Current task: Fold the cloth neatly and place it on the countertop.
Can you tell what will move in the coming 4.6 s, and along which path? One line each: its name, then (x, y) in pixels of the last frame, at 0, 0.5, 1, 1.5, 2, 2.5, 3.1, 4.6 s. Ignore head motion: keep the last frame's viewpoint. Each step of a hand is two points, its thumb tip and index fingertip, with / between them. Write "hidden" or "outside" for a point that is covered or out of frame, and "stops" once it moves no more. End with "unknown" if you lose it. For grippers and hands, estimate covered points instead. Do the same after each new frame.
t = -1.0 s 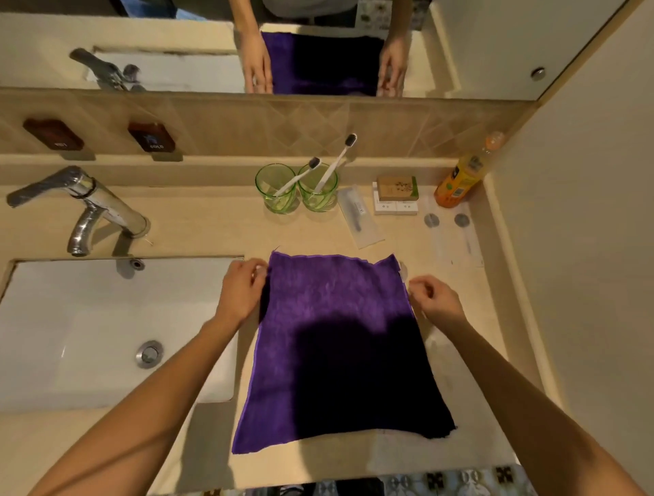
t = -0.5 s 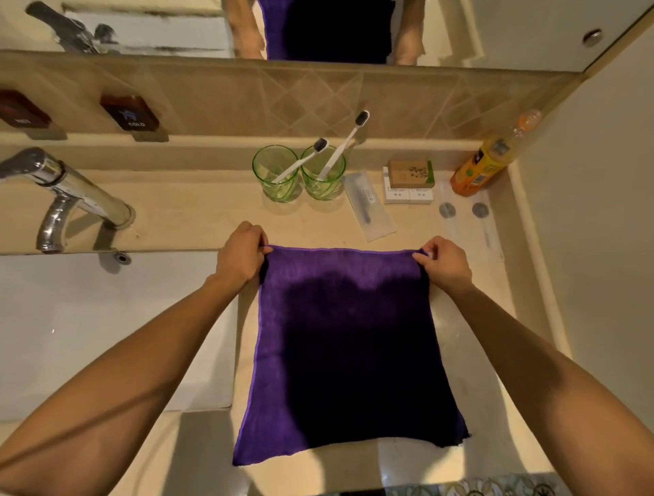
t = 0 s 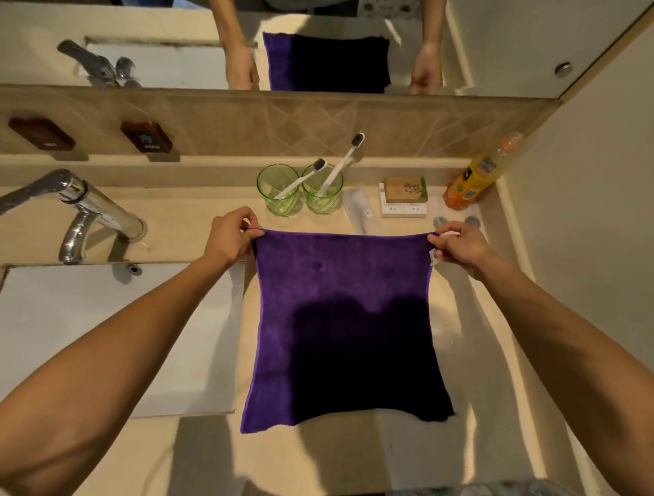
purple cloth: (345, 325) (348, 338) (346, 358) (345, 356) (343, 358) (336, 365) (356, 364) (399, 356)
left hand: (259, 232)/(254, 231) (248, 277)/(251, 280) (247, 408)/(251, 408) (258, 407)/(254, 422) (257, 392)/(241, 401) (255, 390)/(247, 399) (277, 399)/(268, 410) (395, 344)/(386, 323)
right hand: (430, 240)/(435, 238) (456, 274)/(451, 281) (446, 376)/(449, 384) (438, 406)/(439, 406) (364, 340)/(361, 341) (276, 318)/(266, 308) (299, 311)/(290, 313) (409, 332)/(405, 313)

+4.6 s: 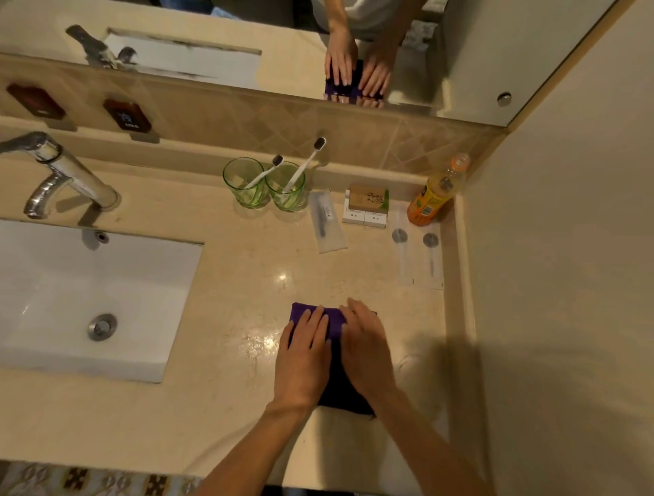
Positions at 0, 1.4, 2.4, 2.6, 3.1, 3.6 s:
purple cloth: (333, 356) (247, 340) (241, 238) stops
left hand: (325, 340)/(324, 321) (233, 336)/(233, 306) (233, 229)/(236, 210) (232, 230)/(236, 211) (227, 237)/(231, 219) (226, 227)/(232, 224)
right hand: (340, 331)/(343, 314) (251, 340)/(261, 310) (245, 235)/(257, 214) (246, 236)/(255, 215) (249, 240)/(255, 220) (251, 234)/(260, 229)

